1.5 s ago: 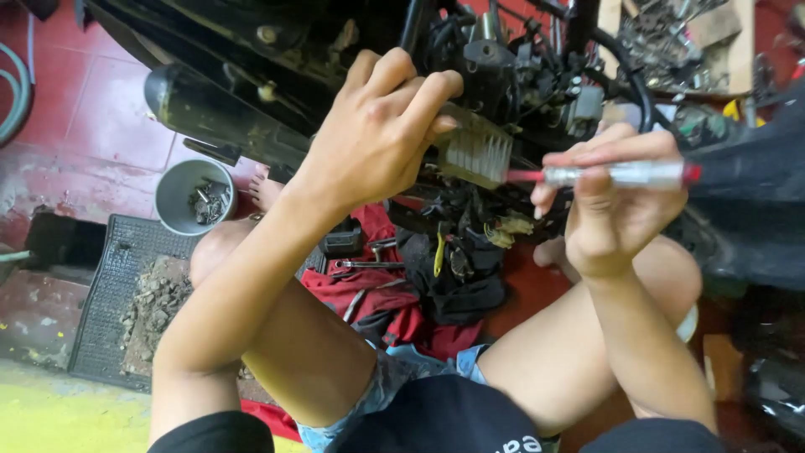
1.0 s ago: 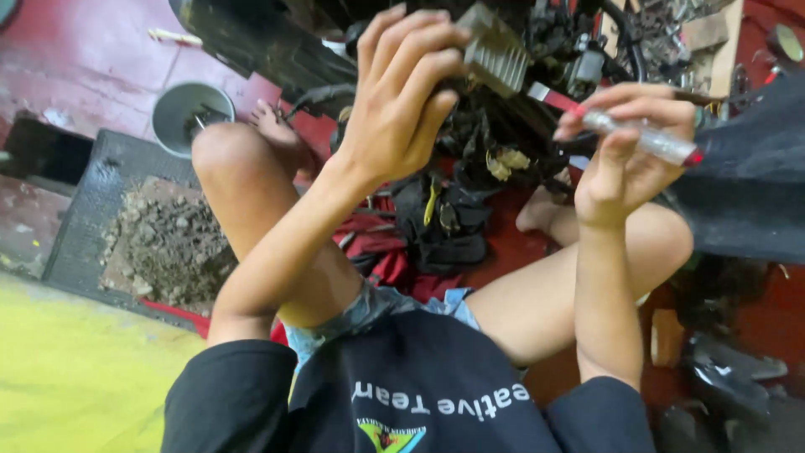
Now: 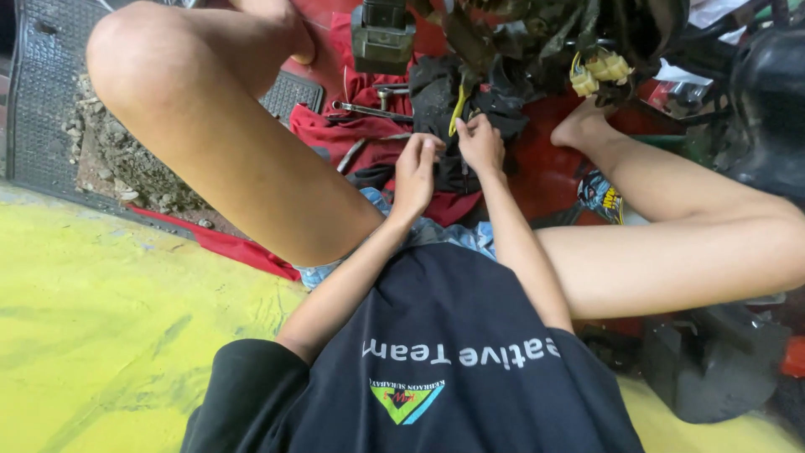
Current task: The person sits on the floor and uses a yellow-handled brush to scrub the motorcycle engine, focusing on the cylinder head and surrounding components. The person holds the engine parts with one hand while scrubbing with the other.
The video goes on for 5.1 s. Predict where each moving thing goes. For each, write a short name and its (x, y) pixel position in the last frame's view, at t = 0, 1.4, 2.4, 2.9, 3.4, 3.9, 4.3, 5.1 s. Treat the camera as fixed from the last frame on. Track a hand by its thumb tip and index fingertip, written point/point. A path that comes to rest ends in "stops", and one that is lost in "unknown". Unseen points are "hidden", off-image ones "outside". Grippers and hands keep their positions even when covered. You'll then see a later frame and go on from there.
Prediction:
yellow-handled brush: (458, 108) (636, 141) (597, 126) (546, 153) (548, 144) (532, 130) (543, 133) (502, 152)
left hand: (429, 140)/(443, 144) (531, 94)/(515, 82) outside outside outside outside outside outside
right hand: (456, 121)/(468, 129) (621, 147)/(683, 121) (582, 127)/(587, 117) (545, 126)/(543, 116) (537, 128)/(538, 119) (522, 112)/(527, 100) (530, 115)/(535, 104) (497, 137)/(496, 129)

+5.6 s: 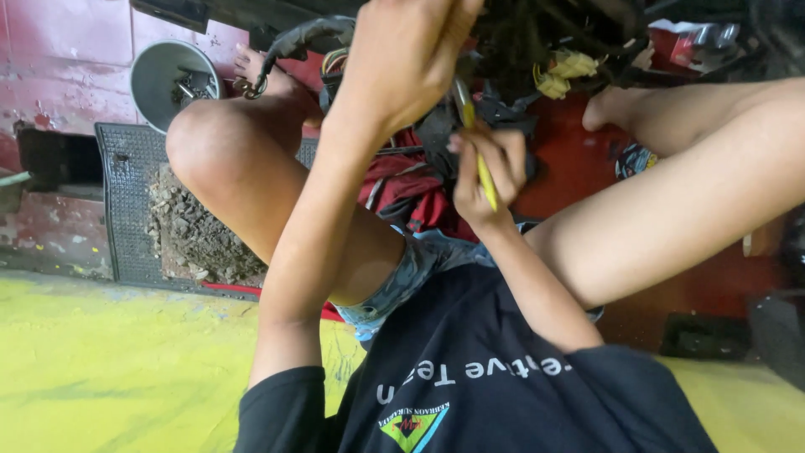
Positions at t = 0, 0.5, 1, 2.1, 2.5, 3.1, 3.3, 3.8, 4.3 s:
yellow-handled brush: (475, 145) (441, 139) (485, 159) (475, 171) (481, 172) (476, 155) (469, 159) (467, 150) (489, 159)
left hand: (472, 5)/(462, 21) (456, 1)/(457, 19) (459, 3)/(452, 16) (455, 2)/outside outside (454, 6)/(454, 2) outside (448, 2)/(444, 8) (396, 98)/(387, 50)
right hand: (466, 149)/(459, 148) (437, 137)/(431, 134) (477, 151)/(471, 150) (468, 168)/(464, 159) (470, 165)/(468, 156) (471, 156)/(469, 151) (460, 156)/(458, 151) (459, 153)/(456, 145) (479, 155)/(479, 146)

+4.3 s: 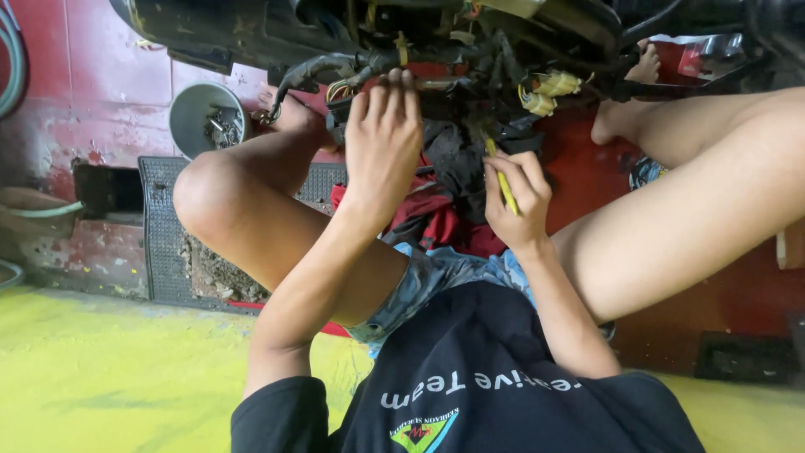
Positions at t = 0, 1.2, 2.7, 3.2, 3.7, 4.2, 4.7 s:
yellow-handled brush: (498, 170) (435, 161) (525, 127) (527, 129) (538, 135) (434, 173) (512, 163)
left hand: (406, 113)/(396, 68) (479, 272)/(467, 249) (385, 26)/(416, 82) (450, 50)/(443, 39) (442, 32)/(424, 41) outside/(366, 38) (394, 5)/(384, 35)
right hand: (489, 166)/(487, 158) (426, 161)/(420, 154) (512, 136)/(511, 125) (512, 123)/(505, 116) (516, 132)/(515, 122) (431, 169)/(426, 159) (505, 152)/(502, 143)

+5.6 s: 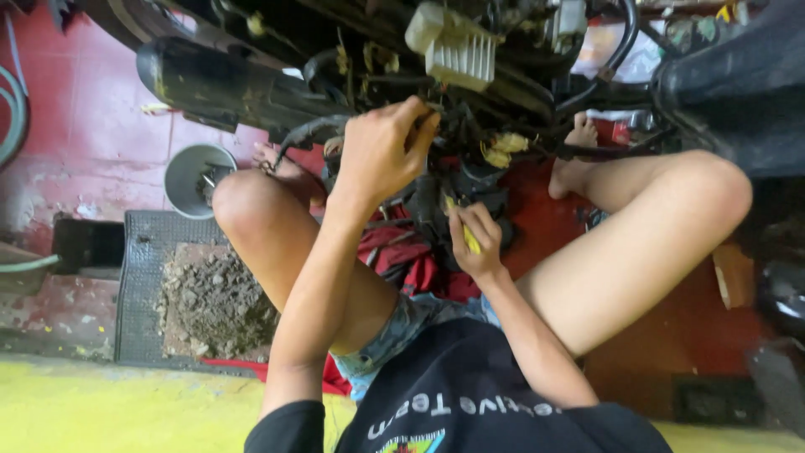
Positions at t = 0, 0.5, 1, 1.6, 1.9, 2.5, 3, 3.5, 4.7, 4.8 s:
yellow-handled brush: (462, 223) (558, 135) (557, 86) (568, 65) (530, 82) (598, 70) (598, 50) (563, 50) (589, 45) (575, 24)
left hand: (437, 125)/(424, 124) (402, 94)/(405, 102) (392, 93)/(394, 101) (389, 90)/(390, 101) (387, 92)/(387, 105) (389, 99)/(389, 113) (397, 99)/(396, 114) (398, 94)/(397, 109) (393, 97)/(390, 112) (392, 95)/(389, 112)
right hand: (456, 208)/(455, 213) (547, 136)/(571, 128) (560, 81)/(593, 64) (569, 66)/(602, 45) (538, 85)/(571, 68) (609, 72)/(650, 42) (607, 56)/(638, 30) (579, 63)/(606, 41) (588, 47)/(621, 30) (587, 29)/(613, 18)

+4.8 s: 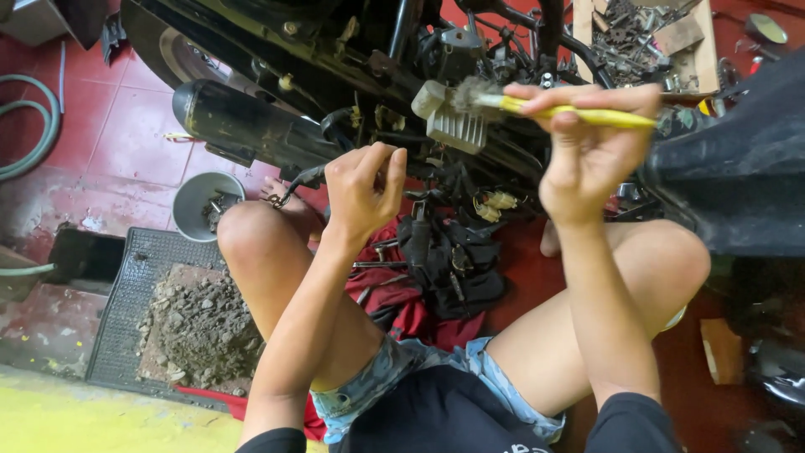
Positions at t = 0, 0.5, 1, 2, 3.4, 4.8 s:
yellow-handled brush: (557, 111) (533, 132) (527, 144) (568, 153) (496, 133) (525, 163)
left hand: (398, 150)/(394, 164) (382, 146)/(383, 164) (379, 145)/(379, 164) (384, 141)/(386, 163) (387, 140)/(389, 161) (393, 148)/(389, 167)
right hand: (566, 117)/(590, 108) (540, 135)/(564, 125) (533, 139)/(560, 131) (570, 170)/(582, 150) (488, 147)/(496, 139) (518, 166)/(540, 159)

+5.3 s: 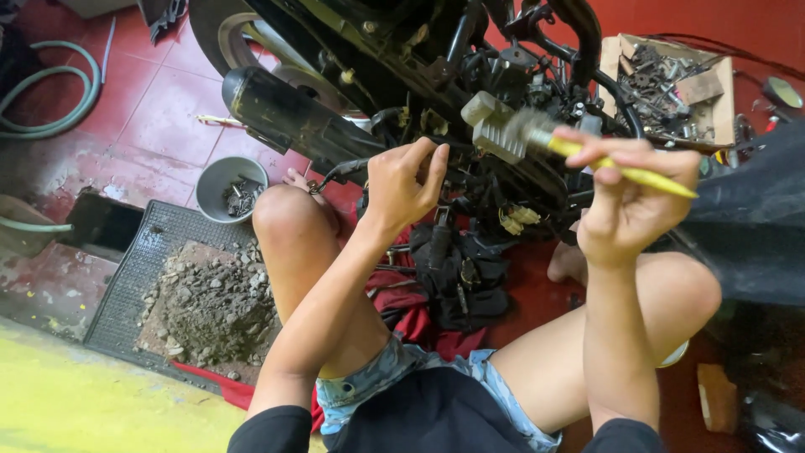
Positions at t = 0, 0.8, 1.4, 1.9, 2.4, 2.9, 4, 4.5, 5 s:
yellow-handled brush: (597, 161) (592, 170) (619, 130) (610, 164) (627, 170) (613, 133) (614, 145) (622, 134) (620, 128)
left hand: (440, 146)/(431, 165) (437, 147)/(428, 161) (437, 142)/(427, 162) (441, 144)/(433, 158) (444, 146)/(433, 161) (447, 148)/(445, 147) (448, 156)/(446, 136) (449, 156)/(442, 149) (453, 153)/(446, 147)
right hand: (598, 159)/(622, 157) (595, 168)/(616, 158) (623, 136)/(641, 130) (626, 167)/(640, 161) (627, 168)/(645, 160) (618, 139)/(634, 135) (624, 143)/(639, 129) (623, 130)/(643, 123) (619, 124)/(634, 122)

